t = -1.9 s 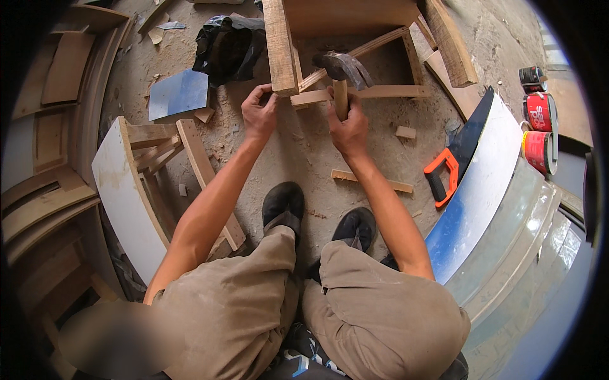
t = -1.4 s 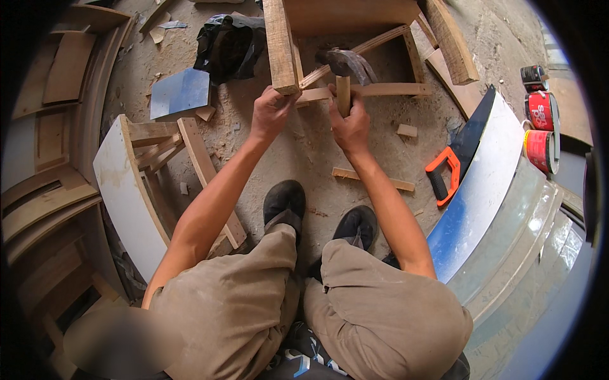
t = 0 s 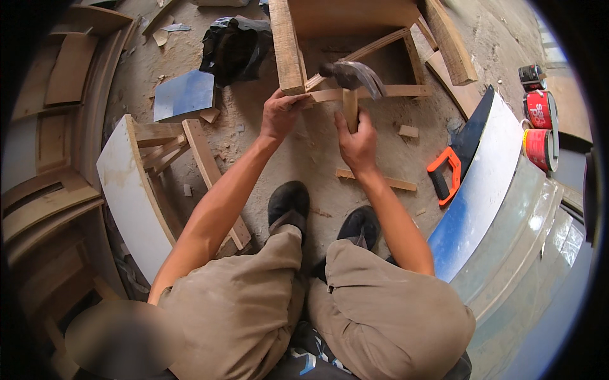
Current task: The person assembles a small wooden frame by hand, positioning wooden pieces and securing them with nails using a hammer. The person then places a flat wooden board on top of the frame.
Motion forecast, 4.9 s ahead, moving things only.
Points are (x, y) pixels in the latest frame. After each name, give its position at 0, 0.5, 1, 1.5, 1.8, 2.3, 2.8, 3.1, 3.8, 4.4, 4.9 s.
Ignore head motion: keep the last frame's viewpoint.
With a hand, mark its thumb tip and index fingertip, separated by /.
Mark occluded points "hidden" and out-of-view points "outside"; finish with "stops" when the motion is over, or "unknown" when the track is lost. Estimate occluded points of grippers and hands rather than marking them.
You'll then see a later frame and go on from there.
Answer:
claw hammer with wooden handle: (350, 88) (340, 107) (348, 107) (348, 110) (341, 115) (344, 117) (347, 112) (365, 112) (365, 116) (335, 117) (352, 112)
left hand: (306, 100)/(307, 94) (306, 100)/(309, 93) (307, 100)/(309, 93) (307, 106)/(306, 93) (295, 99)/(292, 88) (298, 98)/(299, 101) (301, 100)/(299, 105) (301, 101)/(300, 107) (301, 100)/(301, 107) (300, 101)/(301, 106) (296, 104)/(298, 100)
right hand: (337, 114)/(347, 106) (337, 134)/(347, 121) (340, 133)/(349, 119) (341, 134)/(350, 122) (338, 139)/(347, 125) (337, 137)/(346, 129) (337, 133)/(345, 123) (344, 131)/(353, 121) (339, 136)/(349, 127) (331, 140)/(340, 131) (341, 132)/(349, 124)

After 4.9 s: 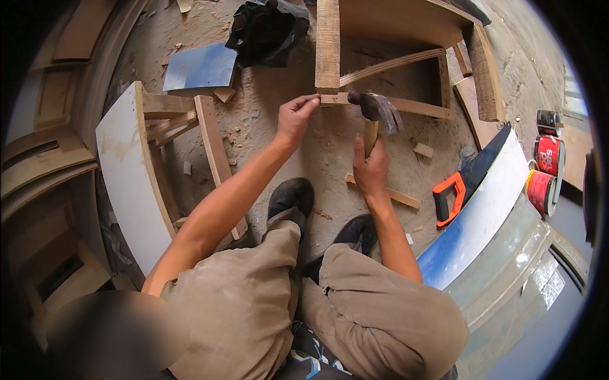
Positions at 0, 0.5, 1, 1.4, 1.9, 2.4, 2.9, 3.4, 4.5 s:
claw hammer with wooden handle: (373, 120) (387, 108) (368, 96) (371, 95) (368, 94) (368, 93) (376, 94) (376, 126) (364, 129)
left hand: (318, 99)/(319, 96) (324, 107)/(319, 93) (324, 108)/(321, 96) (323, 108)/(321, 98) (321, 107)/(318, 98) (315, 71)/(316, 75) (335, 78)/(328, 65) stops
right hand: (359, 138)/(368, 130) (368, 123)/(380, 112) (364, 108)/(374, 99) (364, 108)/(374, 98) (364, 107)/(373, 97) (363, 107)/(373, 95) (364, 113)/(375, 102) (351, 139)/(359, 135) (347, 139)/(353, 138)

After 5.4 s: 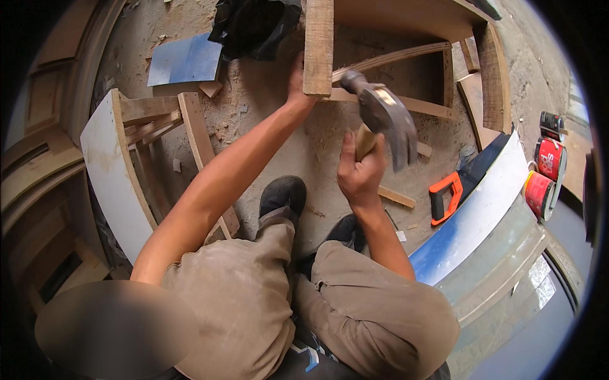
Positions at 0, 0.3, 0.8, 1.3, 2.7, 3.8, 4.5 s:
claw hammer with wooden handle: (377, 122) (358, 117) (347, 123) (372, 165) (364, 169) (385, 189) (385, 189)
small wooden frame with diagonal brace: (392, 49) (392, 48) (395, 50) (394, 51) (390, 42) (403, 43) (387, 33)
small metal nail: hidden hidden hidden hidden hidden (352, 12) (327, 96)
left hand: (325, 65)/(318, 52) (318, 60)/(317, 50) (314, 55)/(320, 52) (307, 63)/(310, 60) (252, 37)/(246, 27) (334, 10)/(339, 4) (319, 94)/(323, 95)
right hand: (345, 135)/(352, 134) (343, 135)/(351, 129) (336, 142)/(351, 131) (372, 170)/(384, 160) (368, 142)/(376, 133) (425, 92)/(430, 88) (401, 121)/(412, 113)

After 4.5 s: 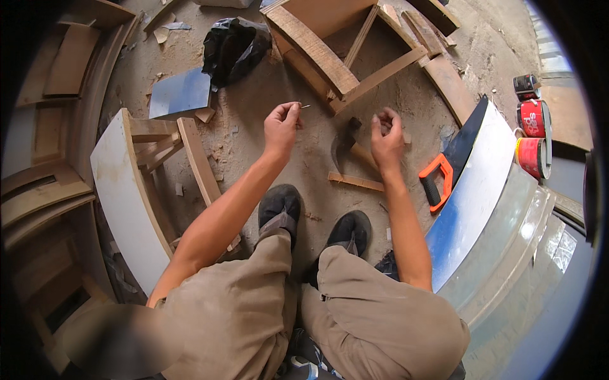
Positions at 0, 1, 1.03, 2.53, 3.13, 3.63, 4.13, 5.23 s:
claw hammer with wooden handle: (357, 151) (357, 151) (357, 151) (365, 152) (388, 136) (398, 133) (393, 132) (380, 134)
small wooden frame with diagonal brace: (344, 43) (344, 43) (344, 43) (341, 55) stops
left hand: (297, 105)/(301, 106) (233, 50)/(227, 48) (237, 53)/(228, 49) (336, 104)/(335, 97) (328, 102)/(327, 97) (335, 107)/(336, 101) (335, 109)/(337, 103) (337, 119)/(327, 93)
right hand: (375, 116)/(384, 108) (355, 126)/(351, 129) (356, 126)/(352, 129) (366, 168)/(375, 154) (365, 157)/(366, 157) (365, 153)/(370, 152) (363, 154)/(369, 148) (358, 160)/(364, 150)

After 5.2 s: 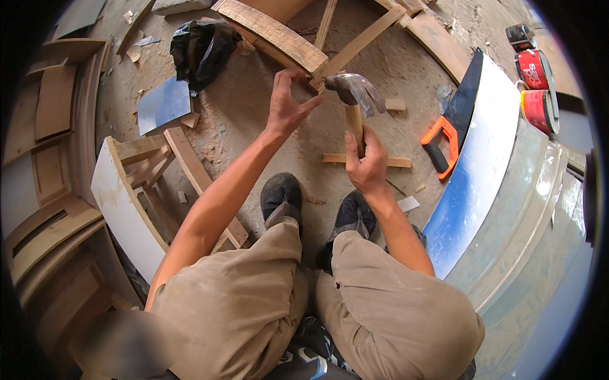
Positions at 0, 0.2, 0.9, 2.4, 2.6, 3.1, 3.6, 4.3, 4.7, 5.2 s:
claw hammer with wooden handle: (354, 108) (353, 108) (374, 108) (356, 104) (359, 100) (349, 110) (346, 103) (346, 102) (345, 94) (361, 88)
small wooden frame with diagonal brace: (309, 27) (309, 26) (310, 28) (309, 23) (310, 25) (309, 20) (307, 14) (306, 12) (304, 16) (304, 18)
left hand: (320, 97)/(305, 72) (321, 93)/(309, 69) (323, 94)/(313, 75) (322, 95)/(312, 74) (319, 96)/(311, 74) (313, 91)/(308, 71) (276, 46)/(298, 51) (269, 34)/(296, 47) (269, 33)/(291, 43) (269, 35)/(291, 43)
right hand: (348, 136)/(355, 124) (347, 135)/(354, 122) (353, 133)/(361, 121) (346, 131)/(353, 121) (348, 129)/(354, 120) (343, 138)/(350, 128) (340, 131)/(351, 117) (343, 129)/(354, 119) (341, 125)/(350, 116) (346, 119)/(356, 114)

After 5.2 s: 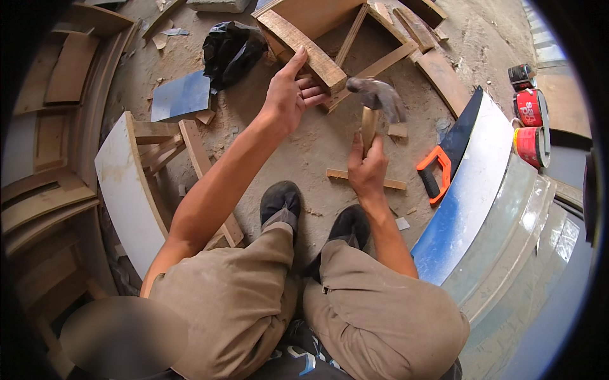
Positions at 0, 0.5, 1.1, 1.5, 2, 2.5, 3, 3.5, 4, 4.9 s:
claw hammer with wooden handle: (372, 111) (367, 117) (367, 121) (371, 110) (375, 111) (371, 109) (365, 110) (387, 138) (375, 115) (358, 122)
right hand: (355, 137)/(364, 134) (351, 143)/(358, 141) (353, 148)/(357, 146) (356, 142)/(347, 139) (358, 139)/(347, 144) (358, 139)/(343, 143) (354, 134)/(346, 140) (380, 155)/(382, 162) (358, 146)/(350, 147) (355, 144)/(345, 147)

